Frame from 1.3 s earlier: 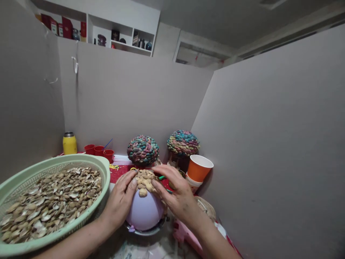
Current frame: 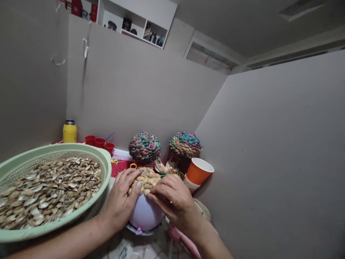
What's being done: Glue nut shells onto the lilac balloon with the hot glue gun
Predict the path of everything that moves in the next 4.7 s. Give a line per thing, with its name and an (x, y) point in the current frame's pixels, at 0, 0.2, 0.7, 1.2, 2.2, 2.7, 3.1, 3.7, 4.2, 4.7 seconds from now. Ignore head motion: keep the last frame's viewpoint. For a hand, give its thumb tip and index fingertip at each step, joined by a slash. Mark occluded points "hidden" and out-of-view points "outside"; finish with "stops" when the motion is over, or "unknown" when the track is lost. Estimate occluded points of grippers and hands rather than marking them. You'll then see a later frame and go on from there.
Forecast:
right hand: (152, 194)/(152, 197) (165, 189)/(164, 190) (155, 196)/(153, 168) (152, 196)/(149, 171) (148, 196)/(148, 172) (147, 195)/(148, 171) (153, 193)/(148, 171) (150, 192)/(147, 171) (150, 197)/(148, 171) (148, 196)/(148, 171)

